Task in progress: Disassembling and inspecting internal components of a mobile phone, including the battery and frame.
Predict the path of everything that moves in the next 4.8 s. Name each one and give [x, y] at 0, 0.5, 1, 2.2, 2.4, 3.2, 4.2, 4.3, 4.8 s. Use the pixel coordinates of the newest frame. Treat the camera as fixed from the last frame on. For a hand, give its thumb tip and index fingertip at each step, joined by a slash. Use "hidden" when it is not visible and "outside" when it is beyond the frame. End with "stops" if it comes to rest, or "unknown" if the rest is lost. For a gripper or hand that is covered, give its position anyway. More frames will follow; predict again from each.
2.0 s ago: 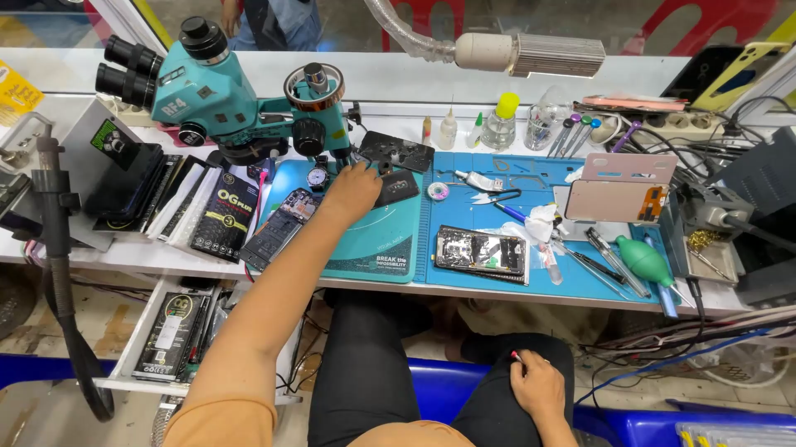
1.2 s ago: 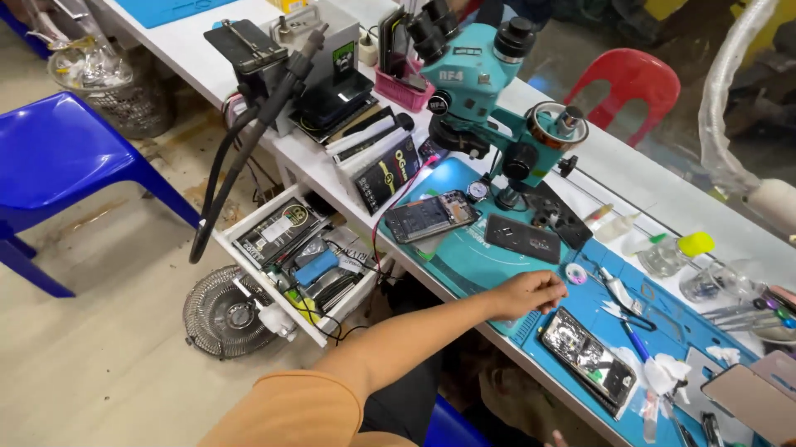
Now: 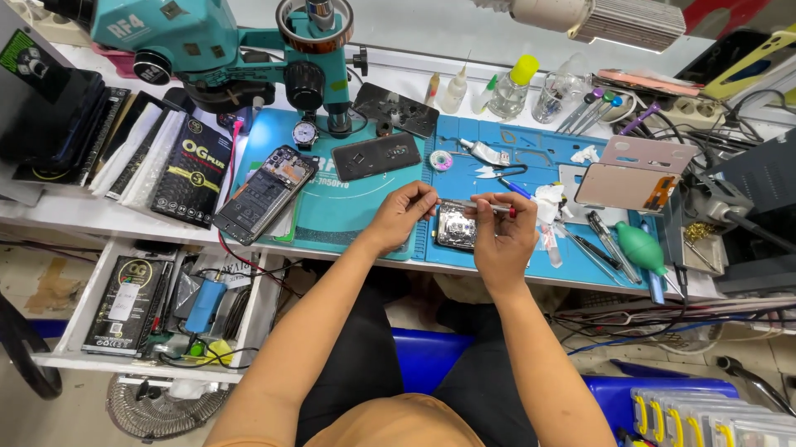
small silver screwdriver with red cap: [480, 206] [488, 210] [468, 217] hidden hidden hidden [477, 334] [495, 330] [493, 330]
left hand: [435, 192]/[439, 203] [441, 200]/[444, 207] [434, 194]/[445, 184] [436, 254]/[446, 187] [435, 251]/[444, 181] [436, 251]/[444, 186] [429, 214]/[429, 172] [395, 184]/[399, 171] [367, 170]/[369, 168]
right hand: [483, 201]/[496, 199] [482, 199]/[498, 204] [465, 222]/[480, 206] [450, 225]/[437, 198] [457, 223]/[450, 192] [456, 228]/[450, 191] [485, 341]/[477, 328] [498, 338]/[496, 327] [498, 340]/[496, 329]

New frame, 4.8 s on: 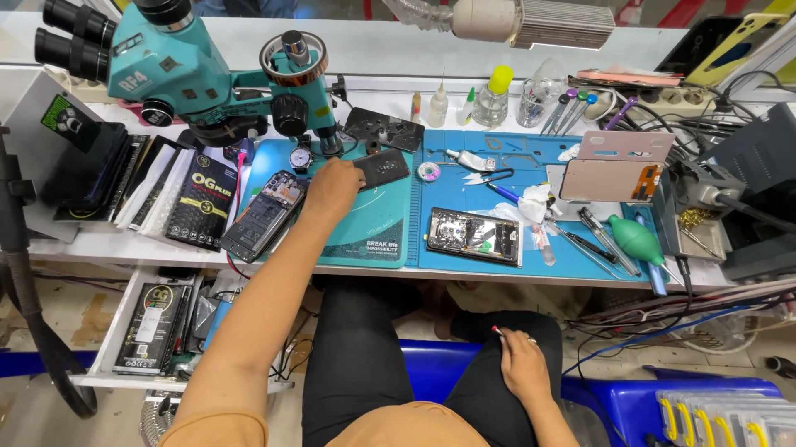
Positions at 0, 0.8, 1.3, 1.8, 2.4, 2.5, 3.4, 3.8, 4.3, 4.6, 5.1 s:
small silver screwdriver with red cap: [498, 332] [493, 335] [505, 226] [470, 203] [471, 204] [471, 205] [526, 224] [508, 230] [491, 225] [482, 225] [479, 222]
left hand: [359, 183]/[361, 181] [392, 180]/[398, 197] [420, 204]/[429, 215] [422, 205]/[430, 220] [433, 215]/[436, 224] [434, 214]/[439, 220] [436, 257]/[450, 187] [438, 252]/[445, 180] [438, 250]/[439, 174] [438, 250]/[435, 170] [437, 250]/[431, 168]
right hand: [503, 341]/[501, 330] [499, 342]/[497, 333] [500, 227]/[545, 205] [466, 203]/[490, 177] [462, 201]/[484, 181] [463, 202]/[485, 182] [522, 219]/[550, 206] [495, 226]/[519, 215] [480, 220]/[495, 213] [475, 222]/[489, 214] [469, 219]/[484, 212]

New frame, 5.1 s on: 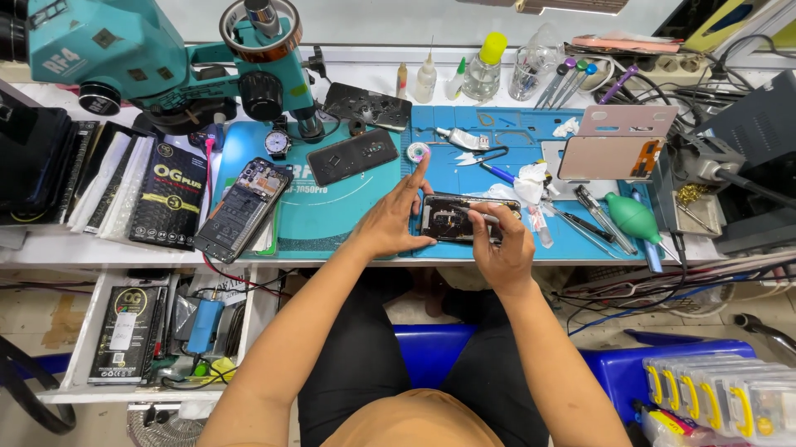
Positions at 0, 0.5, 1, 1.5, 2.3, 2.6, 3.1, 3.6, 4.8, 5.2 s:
small silver screwdriver with red cap: [480, 215] [490, 211] [461, 205] [442, 191] [442, 186] [440, 183] [438, 183] [500, 312] hidden [445, 398]
left hand: [434, 243]/[425, 156] [432, 242]/[423, 157] [432, 242]/[423, 156] [434, 245]/[423, 153] [436, 247]/[421, 154] [436, 246]/[422, 154] [434, 247]/[423, 157] [421, 195]/[409, 151] [399, 183]/[403, 193] [417, 188]/[422, 197]
right hand: [469, 212]/[486, 205] [480, 207]/[499, 202] [450, 203]/[465, 195] [446, 187]/[431, 164] [438, 173]/[440, 152] [441, 168]/[434, 144] [440, 175]/[430, 148] [503, 322]/[498, 300] [403, 426]/outside [405, 375]/[392, 376]

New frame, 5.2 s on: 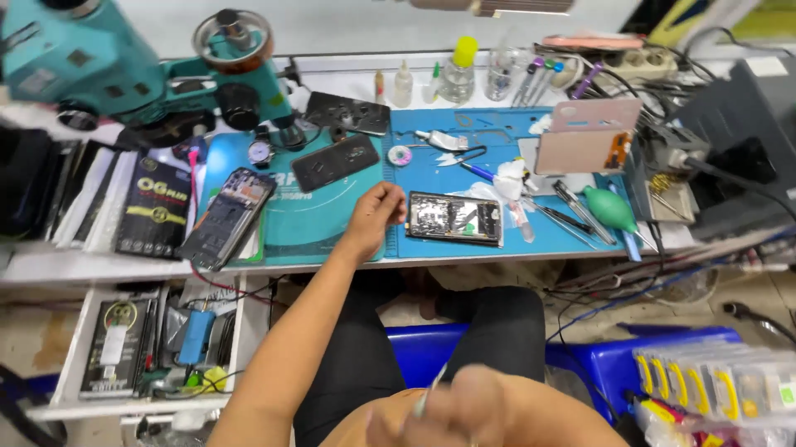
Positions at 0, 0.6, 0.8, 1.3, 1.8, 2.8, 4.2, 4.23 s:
small silver screwdriver with red cap: [430, 390] [432, 198] [433, 198] [439, 197] [523, 254] [512, 223] [480, 216] [479, 216]
left hand: [395, 189]/[400, 198] [396, 187]/[408, 198] [397, 186]/[408, 197] [399, 188]/[410, 197] [419, 214]/[413, 188] [423, 241]/[421, 168] stops
right hand: [391, 371]/[376, 372] [439, 196]/[444, 185] [437, 195]/[442, 186] [442, 190]/[452, 193] [536, 244]/[544, 240] [521, 218]/[536, 218] [482, 216]/[487, 216] [482, 215]/[488, 216]

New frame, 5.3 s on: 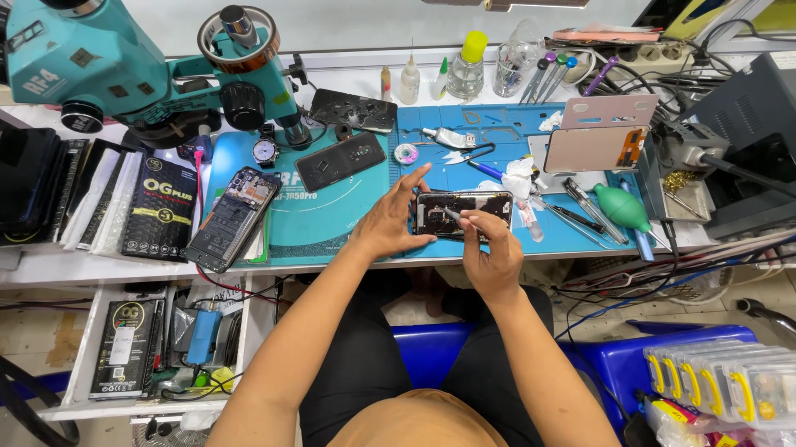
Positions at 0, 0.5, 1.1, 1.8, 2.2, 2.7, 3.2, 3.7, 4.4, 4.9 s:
small silver screwdriver with red cap: [461, 220] [479, 226] [511, 240] [549, 239] [552, 224] [548, 225] [522, 224] [513, 222] [503, 221] [470, 221]
right hand: [463, 219]/[468, 219] [485, 226]/[491, 227] [519, 239]/[526, 243] [555, 235]/[563, 238] [555, 218]/[563, 221] [553, 220]/[562, 222] [535, 218]/[546, 216] [529, 214]/[539, 211] [514, 215]/[533, 212] [471, 221]/[482, 228]

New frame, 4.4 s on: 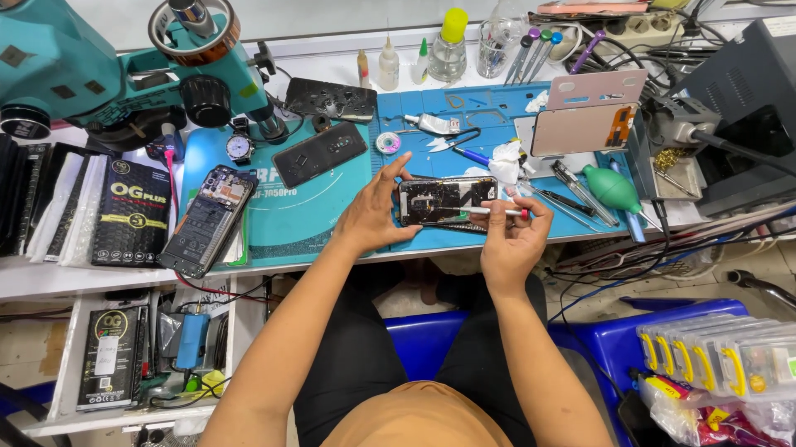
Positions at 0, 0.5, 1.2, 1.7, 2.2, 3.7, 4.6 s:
small silver screwdriver with red cap: [489, 211] [454, 213] [470, 229] [454, 242] [453, 248] [442, 251] [462, 223]
right hand: [500, 204]/[520, 200] [455, 213]/[467, 220] [478, 202]/[483, 191] [459, 214]/[463, 205] [454, 220]/[456, 202] [448, 227]/[476, 182] [469, 220]/[477, 217]

